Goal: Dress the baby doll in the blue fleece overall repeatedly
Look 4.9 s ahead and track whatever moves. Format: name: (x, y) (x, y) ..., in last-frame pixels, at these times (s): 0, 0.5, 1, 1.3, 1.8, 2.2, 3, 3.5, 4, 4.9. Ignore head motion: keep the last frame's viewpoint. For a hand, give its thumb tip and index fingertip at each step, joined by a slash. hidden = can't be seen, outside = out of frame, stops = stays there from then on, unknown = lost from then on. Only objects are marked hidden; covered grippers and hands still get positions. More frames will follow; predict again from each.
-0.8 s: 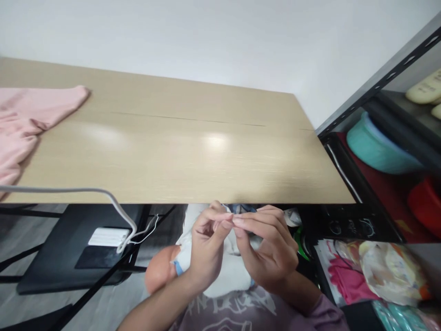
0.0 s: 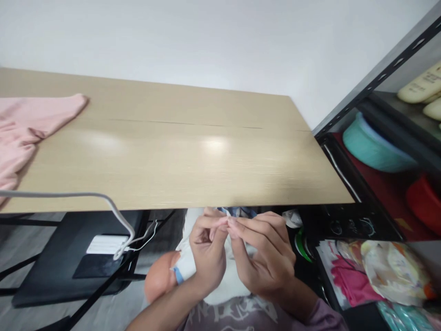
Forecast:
left hand: (227, 223)/(226, 226) (227, 221)/(222, 228) (223, 223)/(222, 230) (220, 221)/(219, 227) (219, 220)/(219, 222) (227, 221)/(230, 217) (215, 224)/(218, 220) (224, 229)/(219, 217) (219, 215)/(220, 210) (161, 214)/(160, 230)
right hand: (238, 226)/(230, 227) (236, 224)/(229, 225) (234, 228)/(224, 228) (229, 226)/(222, 224) (230, 215)/(222, 216) (237, 214)/(235, 220) (226, 213)/(223, 211) (228, 217)/(222, 218) (238, 210)/(214, 222) (238, 219)/(236, 212)

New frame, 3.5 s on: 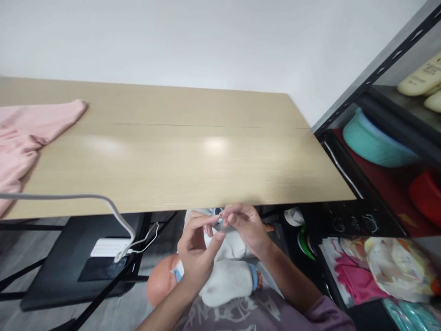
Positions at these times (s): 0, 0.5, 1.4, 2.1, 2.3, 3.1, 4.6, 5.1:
left hand: (222, 229)/(217, 218) (218, 216)/(219, 211) (161, 217)/(160, 232) (172, 223)/(173, 232) (164, 221)/(170, 237) (170, 222)/(170, 239) (233, 247)/(239, 244) (236, 238)/(239, 241)
right hand: (226, 218)/(221, 218) (236, 211)/(213, 223) (237, 219)/(234, 213) (242, 218)/(240, 213) (240, 222)/(238, 217) (239, 230)/(239, 226) unknown

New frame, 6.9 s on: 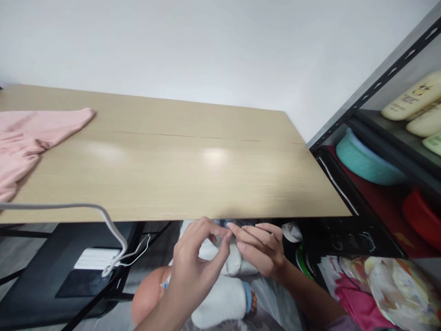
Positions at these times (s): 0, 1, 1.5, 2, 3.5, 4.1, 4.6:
right hand: (240, 242)/(241, 255) (234, 237)/(232, 244) (235, 239)/(234, 246) (237, 230)/(242, 233) unknown

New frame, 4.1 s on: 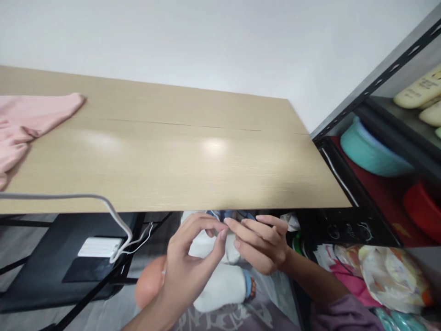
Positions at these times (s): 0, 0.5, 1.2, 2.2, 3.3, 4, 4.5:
left hand: (223, 231)/(226, 234) (226, 223)/(226, 229) (224, 223)/(224, 229) (225, 223)/(226, 228) (222, 224)/(230, 220) (225, 221)/(229, 218) (229, 225)/(230, 224)
right hand: (237, 236)/(239, 250) (238, 239)/(246, 250) (236, 239)/(245, 246) (244, 238)/(245, 244) (245, 230)/(241, 239) (242, 225)/(244, 240) (241, 227)/(250, 249)

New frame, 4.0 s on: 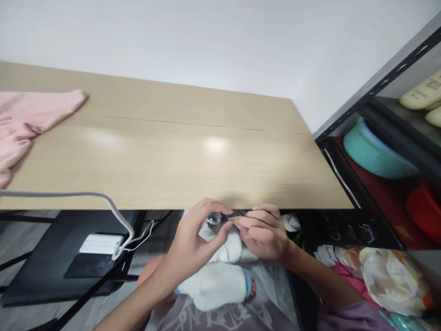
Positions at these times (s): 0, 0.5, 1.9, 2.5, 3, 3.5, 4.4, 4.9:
left hand: (227, 220)/(231, 218) (231, 225)/(232, 224) (228, 217)/(228, 223) (226, 217)/(225, 224) (224, 217)/(224, 224) (223, 217)/(222, 225) (221, 220)/(228, 218) (222, 220)/(226, 220)
right hand: (243, 225)/(245, 241) (243, 227)/(252, 249) (239, 226)/(241, 239) (237, 229)/(235, 233) (232, 222)/(233, 228) (236, 220)/(237, 231) stops

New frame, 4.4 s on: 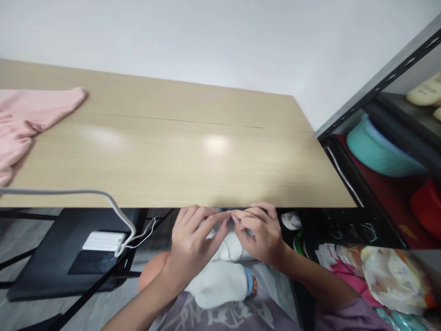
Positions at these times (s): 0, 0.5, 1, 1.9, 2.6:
right hand: (238, 217)/(239, 229) (237, 217)/(238, 229) (237, 219)/(240, 235) (236, 227)/(236, 236) (233, 222)/(233, 230)

